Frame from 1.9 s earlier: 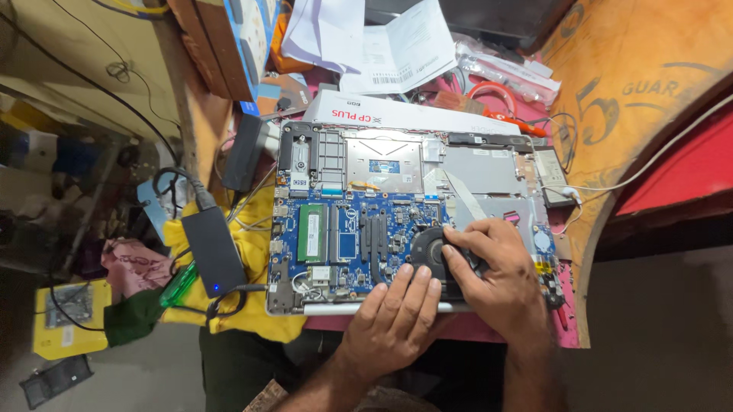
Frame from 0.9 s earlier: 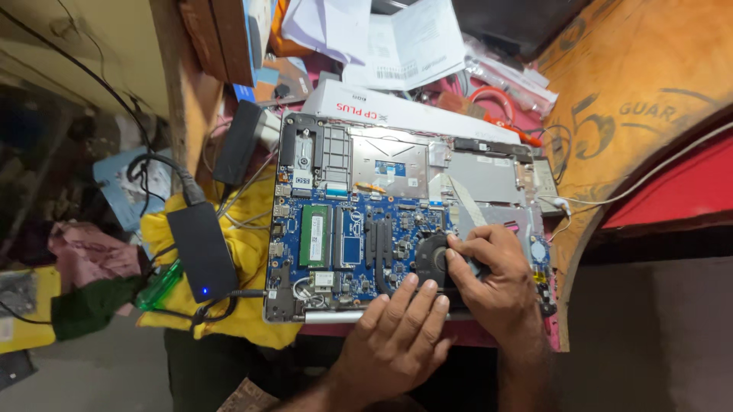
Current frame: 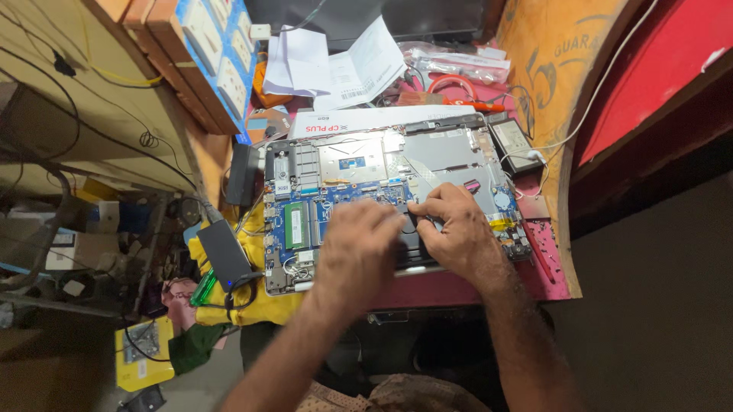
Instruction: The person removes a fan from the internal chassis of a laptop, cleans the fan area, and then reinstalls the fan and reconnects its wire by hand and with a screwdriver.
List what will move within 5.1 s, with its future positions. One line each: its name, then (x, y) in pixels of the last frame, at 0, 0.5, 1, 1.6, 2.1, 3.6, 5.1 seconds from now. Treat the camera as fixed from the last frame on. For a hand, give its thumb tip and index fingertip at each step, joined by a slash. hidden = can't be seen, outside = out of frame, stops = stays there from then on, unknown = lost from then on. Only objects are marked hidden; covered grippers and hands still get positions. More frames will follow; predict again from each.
left hand: (393, 244)/(401, 220) (399, 259)/(408, 226) (401, 269)/(420, 234) (430, 276)/(399, 218) (410, 299)/(401, 224) (414, 287)/(419, 245) (408, 293)/(422, 252)
right hand: (421, 220)/(413, 207) (502, 236)/(489, 229) (583, 302)/(577, 292) (548, 352)/(564, 335) (518, 361)/(538, 341) (612, 342)/(625, 334) (533, 285)/(533, 262)

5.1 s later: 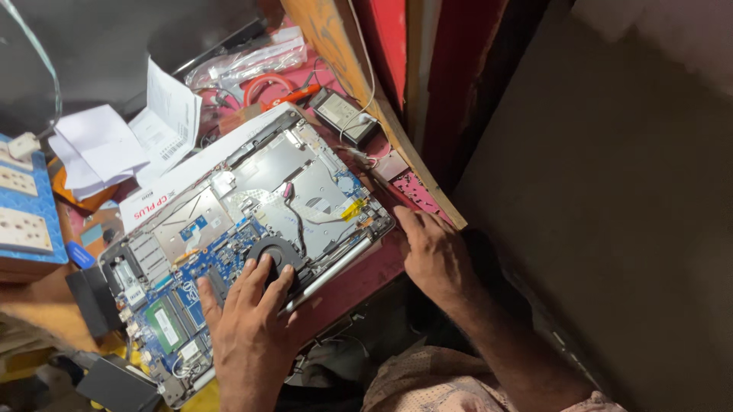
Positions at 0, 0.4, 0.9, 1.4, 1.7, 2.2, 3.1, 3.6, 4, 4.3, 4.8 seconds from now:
dark-handled screwdriver: hidden hidden (418, 212) (524, 201) (539, 228) (563, 231) (444, 238) (437, 243) (449, 219) (432, 217) (470, 215)
right hand: (414, 225)/(401, 205) (397, 224)/(396, 204) (428, 214)/(418, 196) (497, 241)/(495, 231) (480, 249)/(491, 195) (528, 223)/(516, 227) (425, 231)/(425, 221) (417, 237)/(417, 226) (431, 212)/(433, 204) (423, 215)/(422, 206) (454, 201)/(452, 207)

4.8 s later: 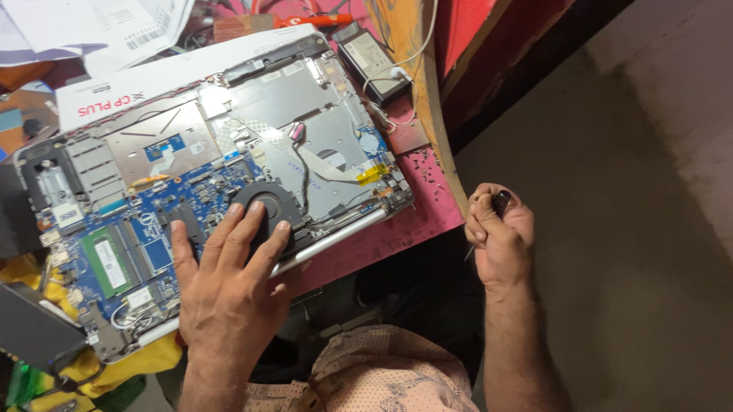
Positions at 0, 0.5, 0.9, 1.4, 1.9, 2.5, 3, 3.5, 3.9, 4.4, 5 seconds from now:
dark-handled screwdriver: (493, 213) (439, 347) (437, 324) (435, 295) (433, 266) (253, 210) (382, 160) (452, 217) (449, 227) (343, 225) (333, 222)
left hand: (283, 282)/(283, 228) (286, 280)/(280, 226) (286, 283)/(275, 227) (294, 260)/(284, 227) (289, 242)/(283, 229) (300, 244)/(292, 236) (285, 238)/(275, 231) (292, 247)/(284, 227) (286, 275)/(287, 218) (286, 278)/(281, 216) (277, 271)/(281, 218)
right hand: (479, 195)/(476, 201) (425, 364)/(433, 362) outside/(379, 411) unknown

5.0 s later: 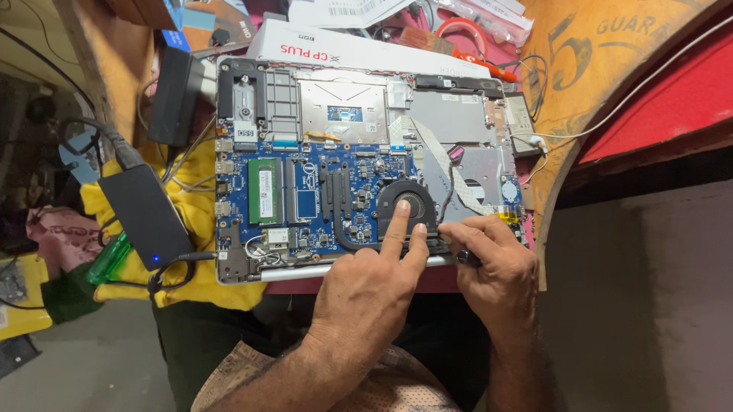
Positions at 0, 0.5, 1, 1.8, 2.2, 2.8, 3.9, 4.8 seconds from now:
dark-handled screwdriver: (467, 257) (478, 252) (563, 254) (496, 226) (501, 233) (496, 224) (511, 234) (510, 234)
right hand: (458, 245)/(447, 222) (454, 234)/(451, 218) (537, 247)/(622, 239) (486, 229)/(550, 210) (488, 236)/(550, 219) (477, 230)/(526, 210) (496, 225)/(523, 228) (500, 228)/(531, 227)

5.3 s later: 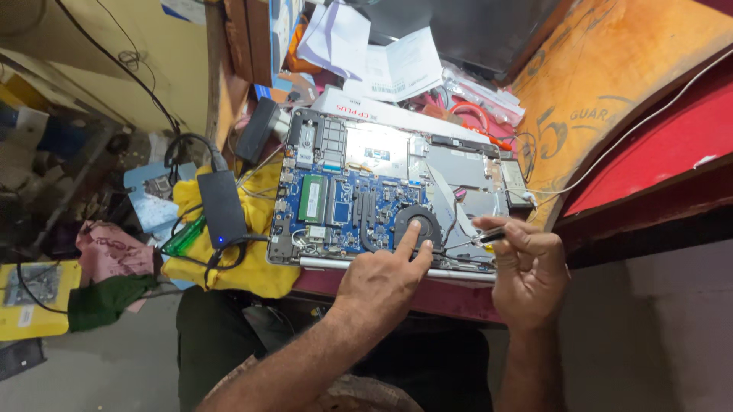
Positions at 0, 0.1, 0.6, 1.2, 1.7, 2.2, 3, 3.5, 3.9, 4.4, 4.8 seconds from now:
dark-handled screwdriver: (487, 237) (488, 240) (481, 236) (475, 232) (473, 227) (573, 263) (511, 290) (521, 303) (529, 303) (509, 266) (508, 264)
left hand: (395, 278)/(421, 242) (395, 276)/(421, 242) (396, 276)/(423, 240) (395, 273)/(421, 237) (397, 274)/(424, 238) (397, 272)/(420, 238) (403, 281)/(420, 243) (403, 298)/(424, 243) (423, 308)/(428, 244) (415, 308)/(430, 260) (412, 308)/(427, 260)
right hand: (490, 242)/(511, 239) (479, 238)/(507, 237) (486, 239)/(510, 240) (481, 226)/(503, 229) (468, 226)/(491, 223) (570, 255)/(609, 264) (479, 277)/(489, 245) (520, 304)/(546, 273) (533, 297)/(561, 279) (514, 264)/(539, 255) (512, 265)/(536, 253)

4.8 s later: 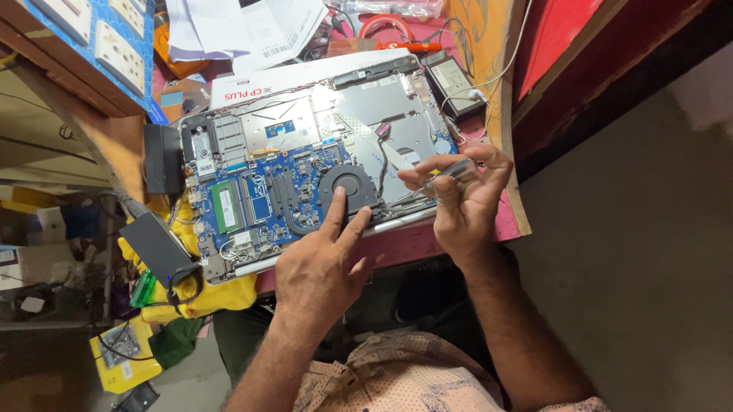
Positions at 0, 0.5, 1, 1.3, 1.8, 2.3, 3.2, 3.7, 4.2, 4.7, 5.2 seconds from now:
dark-handled screwdriver: (438, 180) (434, 185) (429, 202) (427, 191) (427, 191) (425, 190) (425, 188) (428, 189) stops
left hand: (371, 260)/(363, 210) (367, 260)/(364, 209) (367, 259)/(364, 209) (366, 260)/(364, 209) (366, 259)/(362, 210) (365, 260)/(363, 210) (367, 260)/(364, 211) (367, 260)/(364, 212) (371, 257)/(352, 198) stops
right hand: (440, 179)/(463, 154) (432, 187)/(458, 162) (423, 213)/(455, 187) (420, 193)/(448, 169) (422, 195)/(451, 172) (418, 194)/(448, 171) (418, 192)/(448, 167) (422, 195)/(454, 169) (420, 198)/(448, 174) (421, 205)/(450, 178) (424, 198)/(453, 175)

